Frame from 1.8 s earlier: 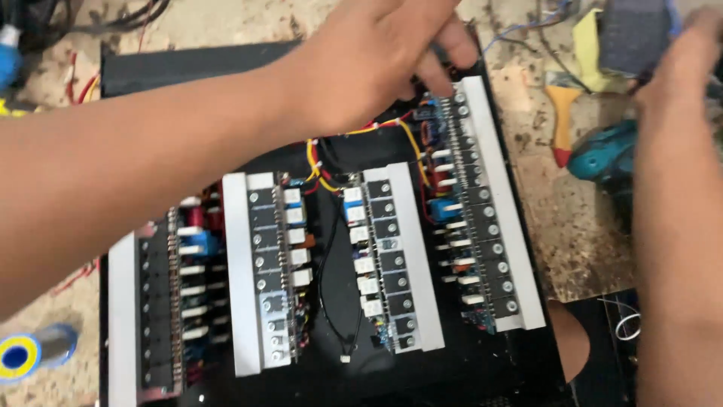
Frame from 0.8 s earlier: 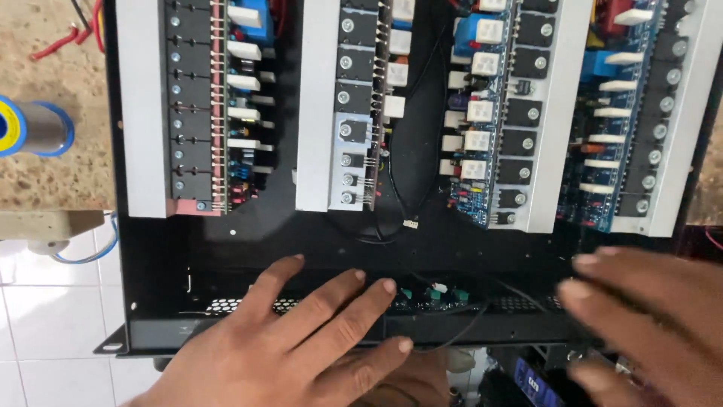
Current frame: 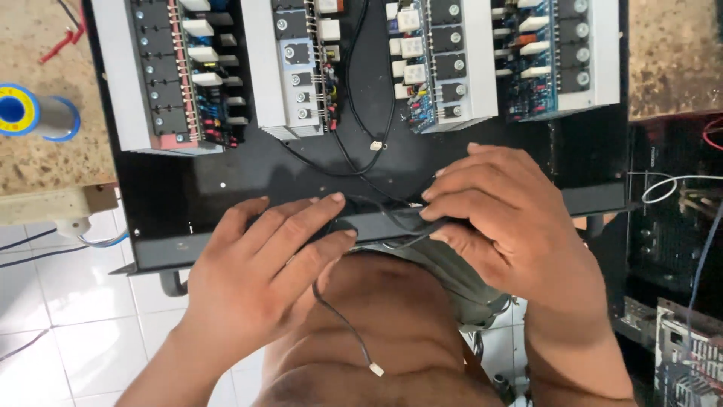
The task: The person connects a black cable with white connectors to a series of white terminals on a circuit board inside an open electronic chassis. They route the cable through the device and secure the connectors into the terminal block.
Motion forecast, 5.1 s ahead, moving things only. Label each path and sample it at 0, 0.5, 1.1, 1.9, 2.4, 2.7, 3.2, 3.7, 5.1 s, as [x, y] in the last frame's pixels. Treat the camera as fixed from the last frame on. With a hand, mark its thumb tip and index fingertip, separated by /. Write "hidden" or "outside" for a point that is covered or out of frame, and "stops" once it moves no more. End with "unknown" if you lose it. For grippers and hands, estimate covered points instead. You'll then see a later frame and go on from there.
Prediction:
black cable with cream connector: [354, 107] [354, 107] [354, 107] [354, 107] [354, 107] [354, 107] [345, 90] [354, 64] [362, 82]
bunch of black cables: [412, 237] [482, 276] [597, 251] [475, 135] stops
left hand: [323, 254]/[346, 236] [332, 264]/[349, 252] [305, 295]/[355, 272] [309, 243]/[319, 220] [227, 268]/[237, 225] [265, 228]/[270, 218] [273, 206]/[275, 178] [292, 238]/[275, 207] [251, 209]/[271, 187]
right hand: [430, 230]/[427, 214] [517, 266]/[531, 268] outside [617, 281]/[647, 272] [449, 191]/[399, 143] [393, 158]/[369, 150] [375, 131]/[341, 106] [375, 167]/[358, 138] [413, 211]/[323, 115]

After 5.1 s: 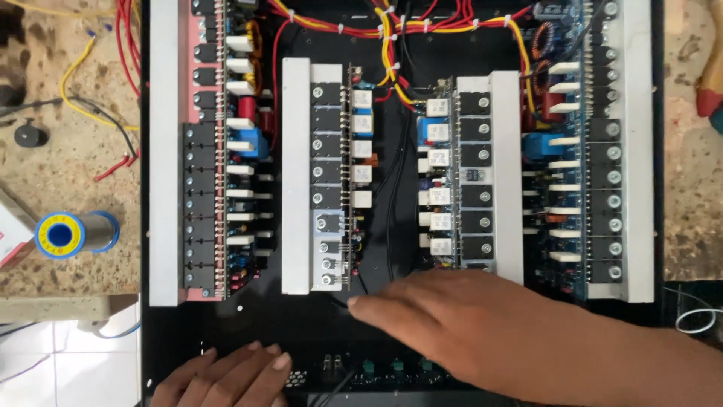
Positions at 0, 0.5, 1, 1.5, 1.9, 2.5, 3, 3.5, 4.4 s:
black cable with cream connector: [391, 260] [382, 306] [378, 303] [398, 290] [400, 289] [411, 254] [409, 242] [404, 251] [415, 247]
left hand: [266, 376]/[289, 353] [268, 395]/[288, 355] [272, 394]/[289, 355] [270, 395]/[288, 354] [268, 395]/[289, 353] [274, 378]/[292, 347] [278, 374]/[292, 348] [291, 364]/[291, 346] [270, 375]/[291, 348]
right hand: outside/[349, 306] [417, 310]/[375, 234] [414, 321]/[372, 301] [427, 267]/[410, 198] [433, 250]/[413, 179] [406, 359]/[370, 320] [409, 346]/[388, 323] [404, 325]/[370, 297] [403, 326]/[390, 316]

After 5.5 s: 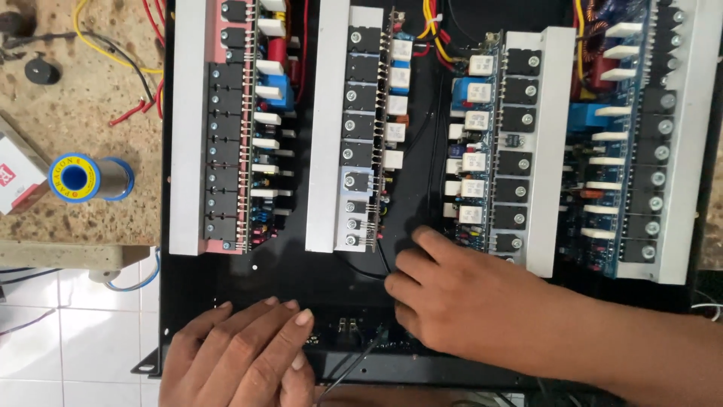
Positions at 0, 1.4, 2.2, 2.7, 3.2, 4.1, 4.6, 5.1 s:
black cable with cream connector: [429, 224] [478, 308] [447, 283] [417, 279] [402, 280] [405, 256] [429, 299] [505, 319]
left hand: [285, 348]/[314, 312] [368, 337]/[387, 287] [367, 351]/[382, 302] [352, 376]/[361, 347] [339, 317]/[318, 322] [372, 329]/[375, 329] [400, 348]/[403, 353] [415, 331]/[431, 299]
right hand: [397, 314]/[401, 297] [535, 299]/[506, 261] [484, 330]/[456, 277] [443, 328]/[402, 300] [413, 340]/[375, 326] [429, 323]/[382, 273] [437, 331]/[426, 306] outside

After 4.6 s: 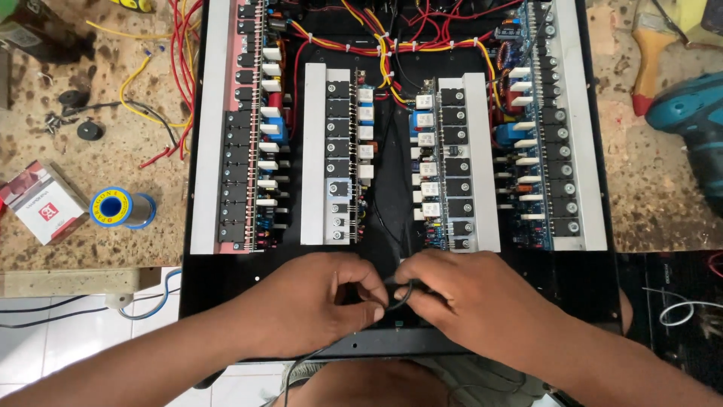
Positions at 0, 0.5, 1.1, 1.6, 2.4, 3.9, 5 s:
black cable with cream connector: [401, 271] [451, 264] [468, 284] [436, 280] [456, 201] [419, 302] [436, 305]
thin black cable with white connector: [382, 226] hidden hidden [403, 301] [422, 320] [398, 300] [414, 293]
left hand: [380, 310]/[383, 316] [379, 261]/[389, 240] [385, 260]/[387, 274] [417, 283]/[431, 278] [424, 330]/[422, 317] [423, 374]/[446, 350] [387, 277]/[410, 254]
right hand: [410, 298]/[401, 282] [432, 355]/[458, 341] [494, 380]/[470, 368] [446, 382]/[397, 362] [494, 220]/[490, 180] [414, 289]/[391, 233] [419, 318]/[403, 304]

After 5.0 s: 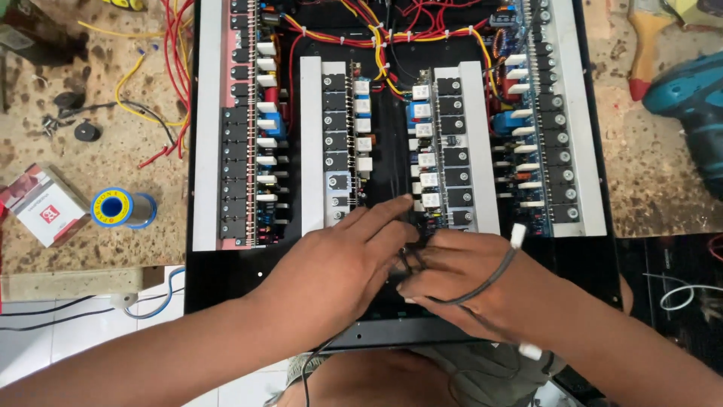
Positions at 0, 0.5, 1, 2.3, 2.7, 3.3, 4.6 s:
black cable with cream connector: [435, 288] [447, 293] [430, 286] [416, 238] [403, 239] [377, 270] [412, 244]
black lead with white plug: [305, 371] [305, 371] [305, 371] [305, 371] [305, 371] [305, 371] [286, 338]
thin black cable with white connector: [412, 277] [419, 271] [415, 273] [432, 287] [420, 283] [402, 320] [351, 310]
left hand: [385, 263]/[407, 238] [396, 261]/[406, 237] [383, 266]/[401, 244] [389, 268]/[396, 259] [395, 275]/[393, 267] [380, 304]/[396, 279] [294, 359]/[319, 342]
right hand: [419, 302]/[402, 288] [453, 309]/[402, 275] [433, 307]/[404, 276] unknown

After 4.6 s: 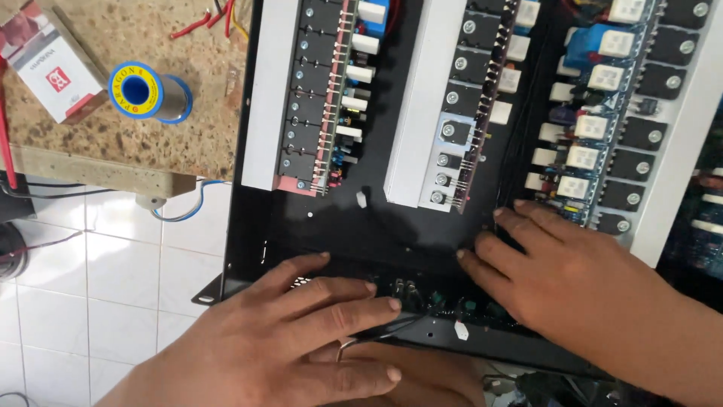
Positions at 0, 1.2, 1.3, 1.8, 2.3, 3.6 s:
black cable with cream connector: [500, 220] [471, 230] [471, 230] [471, 230] [471, 230] hidden
black lead with white plug: [356, 339] [298, 378] [292, 394] [293, 393] [303, 256] [270, 231]
left hand: [367, 377]/[406, 369] [305, 406]/[348, 371] outside/[345, 385] [316, 403]/[358, 381] [346, 266]/[364, 232] [289, 195]/[302, 193]
right hand: [530, 294]/[467, 258] outside/[501, 359] outside/[476, 386] [449, 388]/[426, 338] [560, 375]/[538, 311] [478, 345]/[427, 298]

